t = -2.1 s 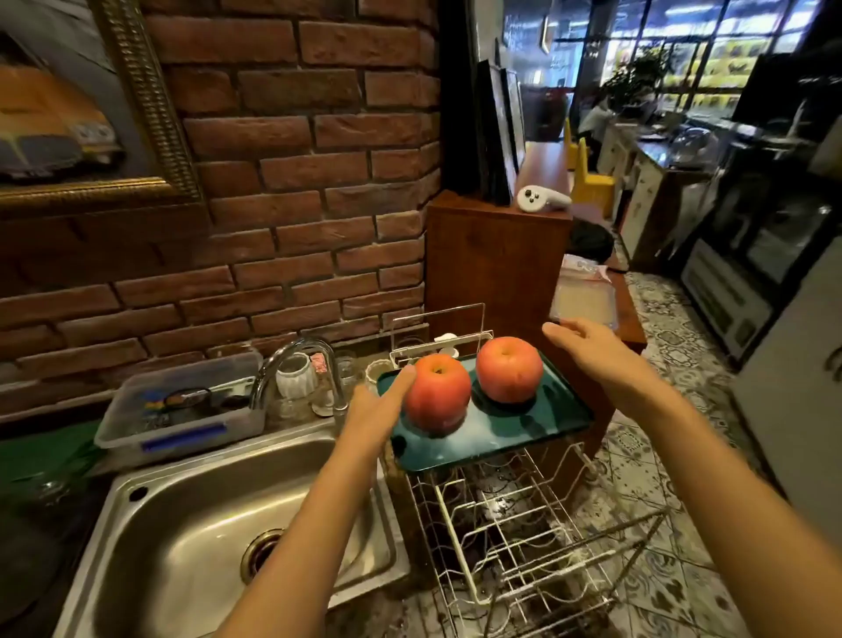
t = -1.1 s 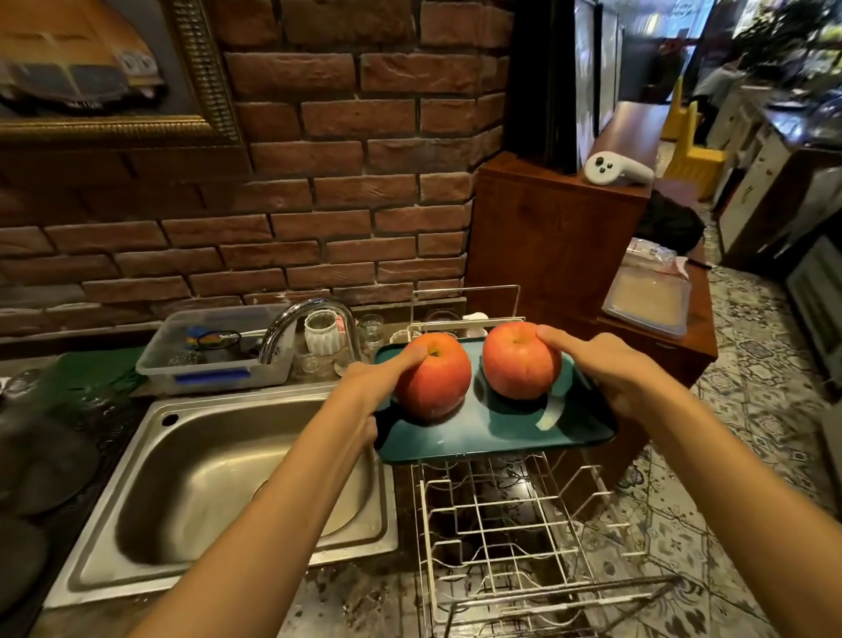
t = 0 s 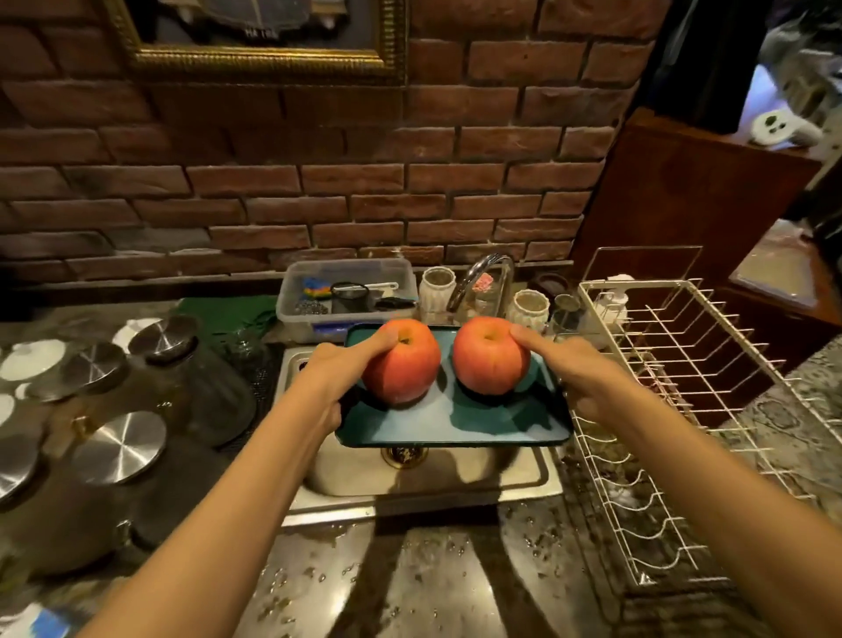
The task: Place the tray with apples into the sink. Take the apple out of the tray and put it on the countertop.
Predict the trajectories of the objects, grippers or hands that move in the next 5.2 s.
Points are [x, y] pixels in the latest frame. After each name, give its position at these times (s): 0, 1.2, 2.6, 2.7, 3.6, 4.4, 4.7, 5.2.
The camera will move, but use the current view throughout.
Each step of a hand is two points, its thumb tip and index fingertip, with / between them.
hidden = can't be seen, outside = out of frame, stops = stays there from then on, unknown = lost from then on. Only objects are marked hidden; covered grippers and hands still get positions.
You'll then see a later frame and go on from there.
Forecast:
dark green rectangular tray: [451, 392] [403, 430] [406, 434] stops
red apple: [401, 360] [374, 420] [376, 418] [376, 416] [374, 416] [379, 413] [375, 415] [338, 410]
red apple: [491, 355] [418, 408] [421, 410] [421, 410] [418, 407] [415, 405] [415, 405] [383, 403]
left hand: [403, 328]/[371, 353] [371, 414]/[356, 425] [376, 411]/[359, 424] [376, 408]/[359, 424] [366, 420]/[349, 424] [393, 439]/[376, 405] [390, 439]/[370, 410] [357, 436]/[333, 401]
right hand: [506, 322]/[523, 354] [429, 400]/[440, 409] [431, 404]/[441, 414] [431, 404]/[442, 414] [432, 409]/[442, 408] [410, 430]/[423, 403] [407, 430]/[424, 402] [379, 437]/[393, 395]

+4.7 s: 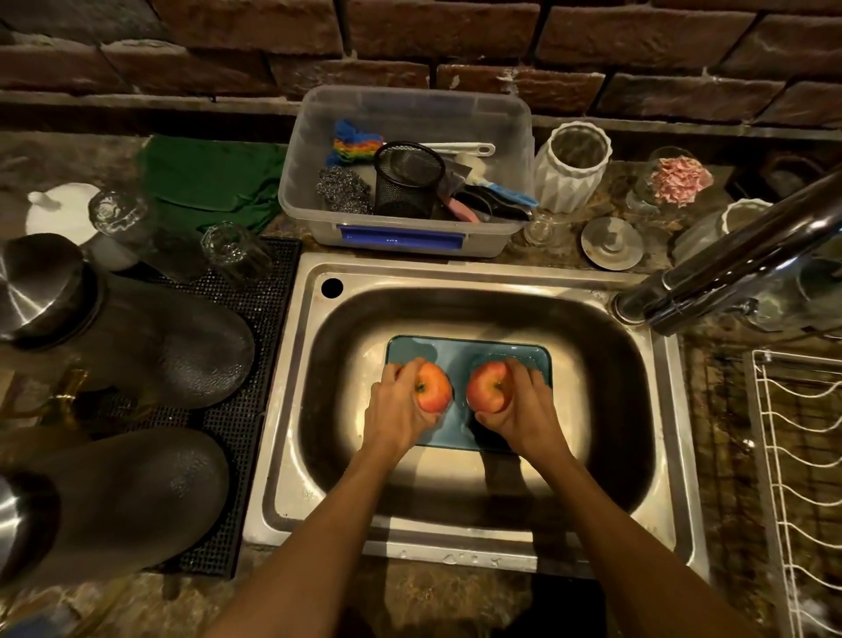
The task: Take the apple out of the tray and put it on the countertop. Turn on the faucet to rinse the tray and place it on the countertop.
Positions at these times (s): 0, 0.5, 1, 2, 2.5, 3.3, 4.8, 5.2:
red apple: [429, 388] [385, 398] [239, 522] [190, 589] [189, 606] outside stops
red apple: [492, 388] [454, 401] [309, 545] [239, 606] [240, 612] [218, 627] stops
chrome faucet handle: hidden hidden hidden hidden hidden outside [712, 313] [711, 311]
left hand: [447, 418]/[422, 363] [397, 456]/[364, 383] outside/[155, 573] outside outside [488, 558]/[438, 449] [464, 539]/[440, 479] [463, 536]/[436, 477]
right hand: [473, 411]/[504, 365] [430, 453]/[461, 379] outside/[290, 556] outside/[208, 600] outside/[224, 589] [577, 554]/[627, 472] [759, 280]/[712, 301] [740, 294]/[719, 318]

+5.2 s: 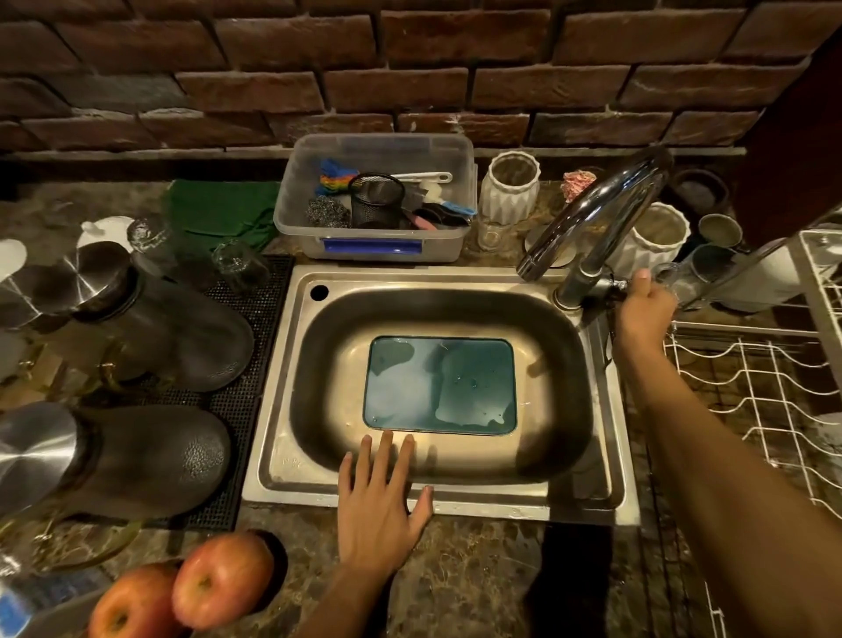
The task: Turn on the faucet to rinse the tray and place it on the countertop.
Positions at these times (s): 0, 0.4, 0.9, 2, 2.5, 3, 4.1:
chrome faucet handle: [620, 289] [624, 286] [632, 287] [640, 286] stops
left hand: [429, 492]/[407, 446] [429, 491]/[407, 444] [428, 491]/[406, 442] [362, 387]/[363, 383] [368, 403]/[377, 392] [368, 394]/[374, 380] [349, 394]/[353, 379]
right hand: [641, 274]/[623, 293] [642, 275]/[620, 295] [654, 275]/[650, 288] [523, 387]/[515, 387] [517, 402]/[508, 388] [527, 401]/[518, 386] [522, 390]/[506, 378]

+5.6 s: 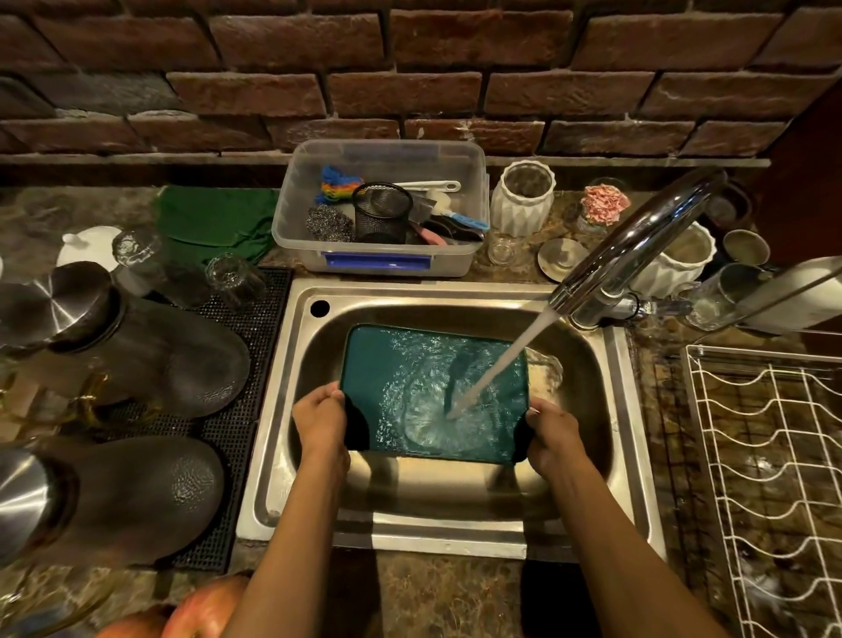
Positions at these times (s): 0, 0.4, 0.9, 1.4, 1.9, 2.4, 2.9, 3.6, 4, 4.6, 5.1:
dark green rectangular tray: [435, 395] [438, 397] [450, 400] [450, 413] [449, 416] stops
chrome faucet handle: [664, 308] [664, 308] [664, 308] [664, 308] [664, 308] [664, 308] [664, 308] [657, 310] [653, 308] [647, 304] [643, 304]
left hand: [340, 405]/[350, 386] [346, 429]/[352, 415] [353, 418]/[358, 402] [360, 430]/[367, 418] [368, 426]/[376, 418] [364, 428]/[369, 422] [371, 414]/[368, 405] [422, 540]/[401, 512] [422, 536]/[400, 514] [424, 541]/[402, 512] [423, 544]/[401, 513]
right hand: [528, 431]/[510, 402] [531, 402]/[513, 381] [542, 409]/[530, 401] [539, 435]/[526, 409] [522, 428]/[519, 418] [525, 432]/[521, 418] [545, 399]/[542, 393] [684, 300]/[662, 315] [685, 302]/[665, 308] [683, 285]/[652, 307] [674, 286]/[640, 303]

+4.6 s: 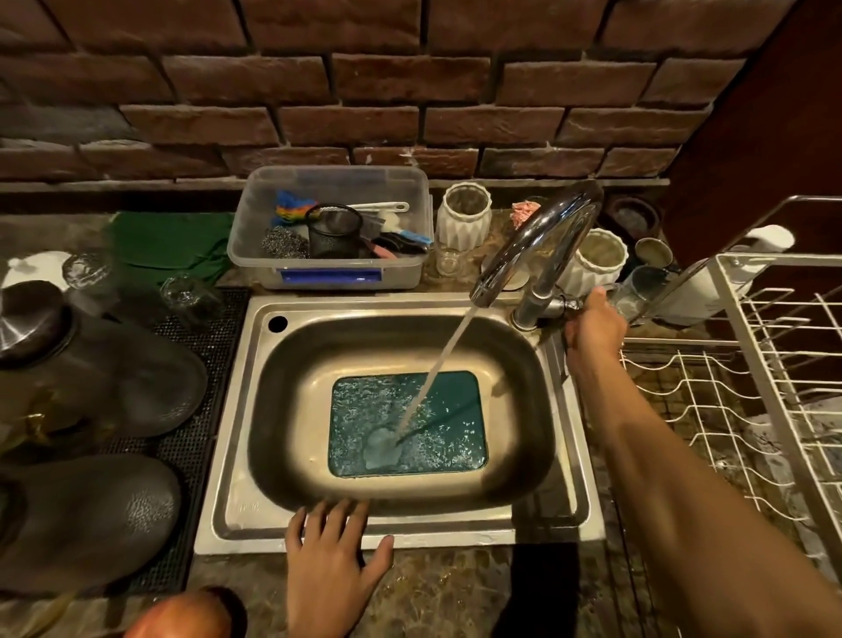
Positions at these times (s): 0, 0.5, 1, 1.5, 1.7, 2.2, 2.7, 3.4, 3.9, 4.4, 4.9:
dark green rectangular tray: [407, 424] [407, 424] [407, 424] [410, 423] [410, 424] [411, 428] [410, 423] [414, 436] [411, 495] [423, 603] outside
left hand: [385, 539]/[364, 514] [384, 541]/[363, 515] [326, 445]/[316, 427] [328, 432]/[340, 425] [325, 440]/[340, 432] [323, 438]/[336, 433] [313, 429]/[320, 424] [303, 455]/[309, 458] [283, 524]/[294, 530] [283, 636]/outside outside
right hand: [600, 285]/[577, 305] [592, 285]/[567, 302] [507, 405]/[499, 400] [489, 430]/[473, 421] [489, 431]/[471, 416] [489, 421]/[476, 422] [492, 415]/[491, 420] [504, 425]/[501, 432] [529, 484]/[519, 500] [551, 612]/[543, 632] outside

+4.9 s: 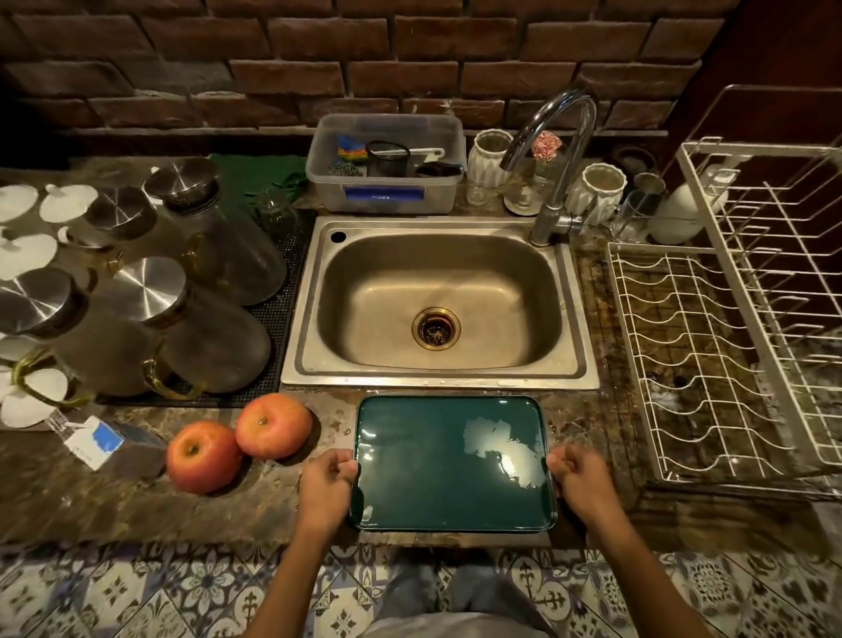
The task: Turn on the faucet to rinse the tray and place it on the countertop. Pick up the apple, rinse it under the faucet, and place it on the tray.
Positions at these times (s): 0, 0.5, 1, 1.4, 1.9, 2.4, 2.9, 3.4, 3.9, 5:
red apple: [274, 426] [274, 426] [274, 426] [274, 426] [274, 426] [274, 426] [278, 422] [290, 405] [374, 318] [421, 285]
left hand: [349, 466]/[360, 466] [352, 462]/[363, 462] [350, 457]/[362, 454] [351, 458]/[362, 453] [348, 460]/[357, 456] [260, 451]/[274, 456] [265, 409]/[259, 428] [283, 395]/[266, 402] [372, 304]/[364, 293] [425, 268]/[414, 263]
right hand: [551, 458]/[544, 465] [549, 455]/[539, 460] [548, 451]/[539, 461] [550, 452]/[540, 460] [548, 450]/[539, 457] [542, 395]/[532, 397] [542, 386]/[534, 386] [565, 407]/[560, 394] [571, 321]/[573, 306] [597, 189]/[578, 214]

